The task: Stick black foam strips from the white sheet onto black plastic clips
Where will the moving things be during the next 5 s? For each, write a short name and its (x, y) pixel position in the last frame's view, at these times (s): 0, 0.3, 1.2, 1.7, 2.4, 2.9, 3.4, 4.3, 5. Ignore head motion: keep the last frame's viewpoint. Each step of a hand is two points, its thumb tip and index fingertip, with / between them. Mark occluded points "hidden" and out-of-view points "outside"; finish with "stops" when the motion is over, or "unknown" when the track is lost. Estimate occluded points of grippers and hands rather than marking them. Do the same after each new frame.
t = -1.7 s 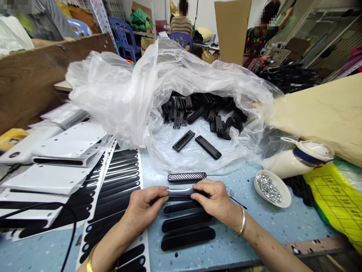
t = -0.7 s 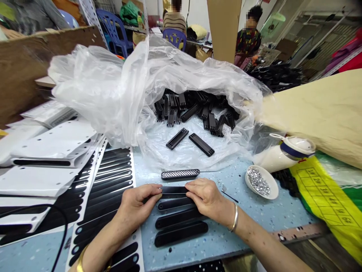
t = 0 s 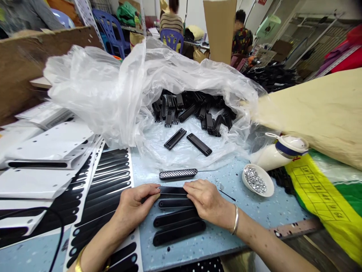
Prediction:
black plastic clip: (173, 194) (179, 193) (178, 189) (176, 190) (176, 191) (176, 191) (176, 190) (181, 191) (182, 192)
black foam strip: (173, 190) (179, 190) (178, 187) (176, 188) (176, 189) (177, 189) (176, 189) (181, 190) (182, 191)
thin metal pick tool: (227, 195) (224, 193) (216, 187) (209, 188) (205, 187) (217, 181) hidden hidden hidden
left hand: (157, 192)/(162, 193) (158, 194)/(162, 194) (193, 192)/(199, 191) (192, 191)/(194, 192) (193, 191)/(197, 192) (193, 192)/(196, 194) (190, 194)/(195, 194) (167, 192)/(170, 200) (167, 191)/(171, 201)
right hand: (189, 194)/(181, 191) (199, 185)/(192, 185) (220, 190)/(216, 192) (208, 188)/(205, 194) (203, 189)/(205, 196) (220, 185)/(211, 180) (198, 188)/(201, 193) (199, 190)/(201, 194) (199, 192)/(202, 197)

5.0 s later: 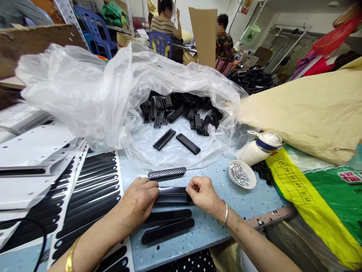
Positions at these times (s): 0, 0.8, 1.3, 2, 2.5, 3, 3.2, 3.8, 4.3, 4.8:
black foam strip: hidden hidden (87, 264) outside outside outside (87, 269) (138, 257) (166, 205) (179, 179)
white sheet of black foam strips: (93, 202) (93, 202) (93, 202) (94, 246) (100, 240) (93, 249) (94, 250) (88, 211) stops
right hand: (187, 190)/(190, 194) (186, 184)/(188, 192) (185, 181)/(189, 191) outside outside outside outside (123, 271)/(118, 263) (174, 209)/(171, 205) (185, 183)/(185, 181)

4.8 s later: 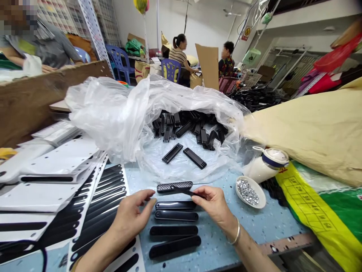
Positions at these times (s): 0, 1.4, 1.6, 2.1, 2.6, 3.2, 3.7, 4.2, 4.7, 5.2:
black textured plastic clip: (175, 187) (175, 187) (175, 187) (175, 187) (175, 187) (175, 187) (174, 190) (174, 200) stops
black foam strip: (187, 192) (183, 198) (184, 197) (185, 197) (183, 198) (184, 200) (184, 184) (179, 196) (177, 197) (175, 197)
left hand: (157, 199)/(157, 194) (168, 205)/(169, 207) (168, 204)/(169, 207) (172, 203)/(170, 205) (174, 202)/(170, 210) (156, 194)/(162, 200) (161, 193)/(164, 188) (158, 198)/(162, 195) stops
right hand: (193, 196)/(192, 194) (190, 202)/(189, 204) (190, 202)/(189, 204) (190, 202)/(188, 204) (190, 203)/(188, 204) (189, 204)/(189, 207) (189, 187)/(187, 186) (185, 196)/(183, 194) (182, 197)/(180, 196) (182, 198)/(180, 198)

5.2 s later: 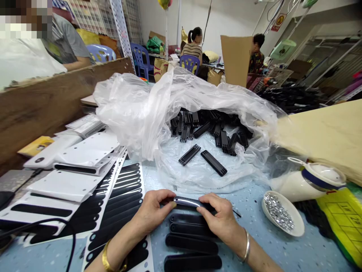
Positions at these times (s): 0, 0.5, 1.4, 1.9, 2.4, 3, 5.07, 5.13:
black textured plastic clip: (189, 206) (190, 204) (190, 205) (192, 204) (194, 204) (197, 207) hidden hidden
left hand: (175, 202)/(179, 200) (176, 202)/(180, 201) (178, 195)/(178, 204) (178, 196)/(178, 204) (178, 195)/(178, 199) (196, 197)/(192, 203) unknown
right hand: (201, 206)/(198, 205) (201, 205)/(199, 204) (200, 205)/(198, 204) (203, 206)/(199, 200) (220, 196)/(215, 195) (206, 201)/(209, 207) unknown

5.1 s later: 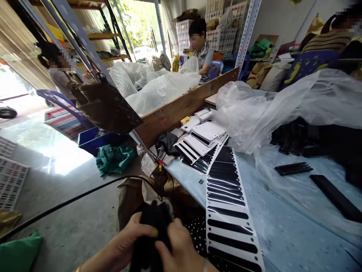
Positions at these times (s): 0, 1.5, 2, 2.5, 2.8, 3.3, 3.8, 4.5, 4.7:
black plastic clip: (294, 168) (305, 149) (311, 191) (317, 205) (320, 205) (328, 204) (339, 203) stops
black plastic clip: (336, 197) (353, 168) (270, 203) hidden hidden hidden outside stops
black plastic clip: hidden hidden hidden hidden hidden (327, 153) (355, 203) (287, 194) (284, 197)
black plastic clip: hidden hidden hidden hidden hidden (304, 149) (303, 178) (314, 168) (314, 173)
black plastic clip: hidden hidden hidden hidden hidden (292, 141) (299, 171) (306, 164) (303, 165)
left hand: (151, 227)/(153, 217) (304, 153)/(299, 152) (299, 194)/(296, 195) (285, 190)/(288, 187) (295, 140)/(291, 135) (288, 151)/(293, 147) (282, 174)/(296, 178) (287, 163)/(289, 165) (289, 171)/(288, 174)
right hand: (158, 246)/(159, 231) (342, 176)/(344, 182) (271, 221)/(285, 225) (300, 212)/(312, 228) (323, 148)/(318, 150) (323, 163)/(319, 162) (359, 216)/(343, 198) (292, 204)/(287, 191) (298, 207)/(289, 201)

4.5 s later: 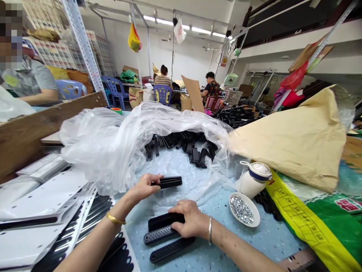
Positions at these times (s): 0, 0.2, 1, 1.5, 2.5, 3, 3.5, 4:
black plastic clip: (161, 233) (161, 233) (161, 233) (161, 233) (174, 248) (174, 258) (174, 258) (178, 265)
black plastic clip: (173, 249) (173, 249) (173, 249) (173, 249) (173, 249) (173, 249) (173, 249) outside
black plastic clip: (166, 221) (167, 224) (173, 225) (175, 225) (175, 238) (177, 246) (177, 246) (179, 251)
black plastic clip: (169, 184) (168, 192) (163, 206) (171, 212) (175, 228) (178, 234) (178, 234) (180, 240)
black plastic clip: (169, 179) (168, 182) (168, 182) (168, 182) (168, 182) (167, 182) (174, 184) (180, 230)
left hand: (157, 189)/(159, 191) (157, 199)/(159, 202) (151, 206)/(157, 206) (161, 212)/(166, 216) (157, 240)/(160, 218) (154, 236)/(155, 217) (150, 231)/(153, 215) (159, 234)/(159, 215)
right hand: (173, 225)/(167, 215) (178, 222)/(172, 222) (200, 195)/(199, 196) (198, 223)/(200, 226) (192, 224)/(194, 232) (176, 182)/(176, 179) (183, 190)/(184, 192) (189, 229)/(182, 233)

